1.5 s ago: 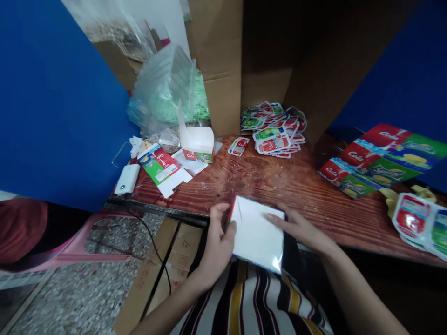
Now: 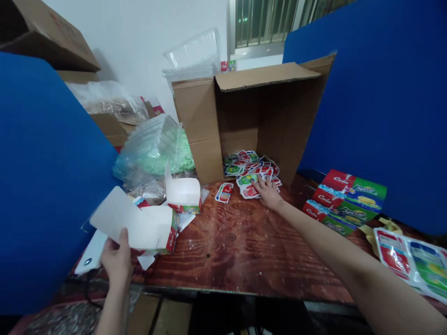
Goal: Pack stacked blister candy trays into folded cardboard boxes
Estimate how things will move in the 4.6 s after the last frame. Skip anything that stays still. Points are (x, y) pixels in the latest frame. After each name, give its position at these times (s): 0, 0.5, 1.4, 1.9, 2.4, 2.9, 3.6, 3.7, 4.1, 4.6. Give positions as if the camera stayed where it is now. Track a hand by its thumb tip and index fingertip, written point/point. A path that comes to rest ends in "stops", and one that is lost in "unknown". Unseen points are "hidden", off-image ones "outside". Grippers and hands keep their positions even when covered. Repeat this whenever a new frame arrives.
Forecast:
red and green blister candy tray: (249, 185) (244, 195) (240, 242) (216, 254) (218, 253) (217, 263) hidden hidden hidden hidden
red and green blister candy tray: hidden hidden hidden (238, 220) (239, 222) (228, 231) (223, 254) (223, 256) (219, 265) hidden
red and green blister candy tray: hidden hidden hidden hidden hidden hidden hidden hidden (228, 232) (223, 253)
left hand: (127, 231)/(118, 231) (176, 245)/(158, 237) (239, 263)/(237, 245) (205, 269)/(214, 253) (225, 251)/(216, 236) (205, 231)/(205, 223) (218, 242)/(219, 232) (223, 241)/(222, 226) (229, 233)/(224, 223) (217, 247)/(211, 240)
right hand: (263, 196)/(252, 181) (262, 200)/(247, 191) (246, 195)/(249, 185) (258, 226)/(250, 231) (236, 229)/(230, 206) (230, 218)/(231, 214) (250, 223)/(251, 206) (250, 219)/(250, 208) (247, 223)/(240, 232) (270, 201)/(268, 196)

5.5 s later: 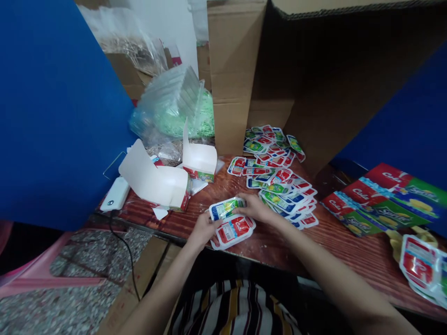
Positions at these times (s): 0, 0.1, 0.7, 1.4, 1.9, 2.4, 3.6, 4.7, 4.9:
red and green blister candy tray: (231, 220) (233, 219) (231, 233) (233, 222) (234, 236) hidden hidden hidden hidden
red and green blister candy tray: hidden hidden hidden (270, 180) (238, 208) (231, 221) (218, 209) stops
small stack of red and green candy trays: hidden hidden hidden hidden hidden hidden (267, 201) (270, 218) (268, 219)
left hand: (230, 219)/(224, 217) (229, 218)/(223, 216) (231, 227)/(217, 198) (231, 214)/(222, 208) (233, 210)/(222, 196) (228, 222)/(226, 211) (253, 236)/(254, 223) (266, 254)/(269, 247) (266, 255)/(270, 249)
right hand: (233, 211)/(235, 203) (233, 211)/(235, 203) (230, 227)/(224, 214) (278, 176)/(277, 173) (250, 199)/(247, 199) (271, 194)/(275, 183) (284, 212)/(273, 208) (291, 209)/(288, 210) (287, 232)/(279, 229)

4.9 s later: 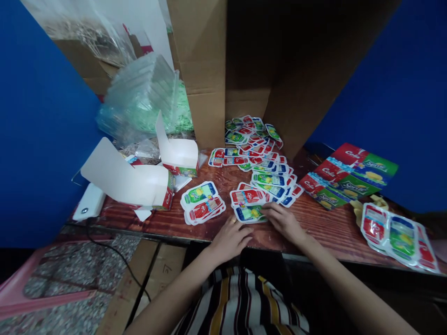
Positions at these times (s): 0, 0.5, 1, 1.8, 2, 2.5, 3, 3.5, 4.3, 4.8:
red and green blister candy tray: hidden hidden hidden hidden hidden (272, 172) (277, 171) (296, 179) (257, 213) (263, 213)
left hand: (250, 238)/(254, 232) (235, 219)/(238, 218) (238, 211)/(242, 204) (241, 216)/(242, 212) (243, 220)/(244, 216) (242, 222)/(243, 216) (242, 222)/(243, 217) (248, 223)/(243, 217) (237, 228)/(245, 220) (253, 216)/(250, 215)
right hand: (268, 214)/(260, 213) (264, 227)/(260, 221) (266, 219)/(264, 216) (270, 228)/(258, 221) (270, 212)/(264, 204) (280, 172)/(275, 170) (288, 165)/(287, 170) (296, 186)/(291, 176) (249, 225)/(261, 210) (255, 227)/(254, 216)

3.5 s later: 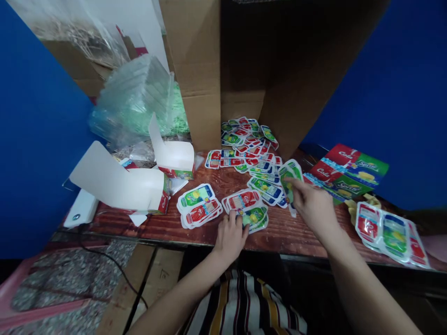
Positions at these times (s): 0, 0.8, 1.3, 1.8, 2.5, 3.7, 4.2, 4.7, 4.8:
small stack of red and green candy trays: (245, 209) (245, 209) (246, 206) (251, 212) (250, 222) (252, 224) stops
red and green blister candy tray: (291, 181) (254, 216) (260, 215) (256, 214) (253, 219) hidden hidden hidden hidden
fanned bunch of red and green candy trays: hidden hidden (250, 162) (250, 162) (250, 162) (264, 156) (260, 168) (259, 169) (261, 164)
left hand: (245, 226)/(240, 220) (234, 231)/(242, 222) (250, 218)/(248, 217) (251, 213)/(244, 189) (253, 222)/(236, 198) (260, 216)/(253, 200) (262, 185)/(243, 168) unknown
right hand: (292, 187)/(286, 177) (246, 228)/(258, 211) (252, 230)/(251, 218) (259, 212)/(275, 203) (256, 214)/(261, 205) (280, 156)/(277, 154) (284, 163)/(276, 165) (283, 163)/(275, 163) (285, 159)/(276, 160)

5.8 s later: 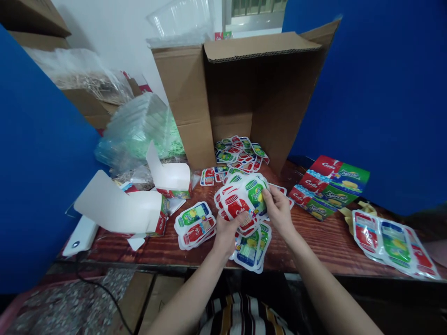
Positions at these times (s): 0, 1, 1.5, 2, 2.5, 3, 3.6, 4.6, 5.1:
fanned bunch of red and green candy trays: (243, 199) (232, 202) (230, 202) (242, 204) stops
left hand: (246, 211)/(238, 199) (235, 215)/(231, 205) (233, 205)/(226, 200) (237, 200)/(236, 198) stops
right hand: (264, 191)/(259, 193) (248, 211)/(256, 202) (261, 198)/(258, 194) (260, 201)/(255, 198) (256, 198)/(252, 199) (255, 198)/(252, 197) (255, 202)/(251, 191) (259, 210)/(257, 210) (260, 202)/(254, 201)

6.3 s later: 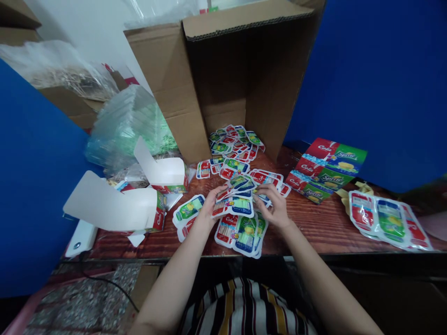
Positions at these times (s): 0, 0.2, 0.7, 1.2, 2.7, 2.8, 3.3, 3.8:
fanned bunch of red and green candy trays: (236, 195) (236, 195) (239, 192) (237, 193) (224, 182) (223, 181) (211, 177) (212, 176)
red and green blister candy tray: hidden hidden hidden hidden (295, 186) (304, 188) (285, 201) (256, 195)
left hand: (228, 188)/(232, 189) (229, 188)/(233, 188) (230, 189)/(236, 189) (228, 191)/(232, 190) (223, 183)/(223, 180) (223, 182)/(223, 180) (212, 177)/(212, 175) (220, 180)/(221, 179)
right hand: (256, 198)/(256, 197) (251, 203)/(250, 195) (264, 197)/(254, 192) (259, 203)/(254, 199) (318, 178)/(313, 173) (321, 178)/(317, 173) (304, 185)/(302, 183) (277, 190)/(272, 188)

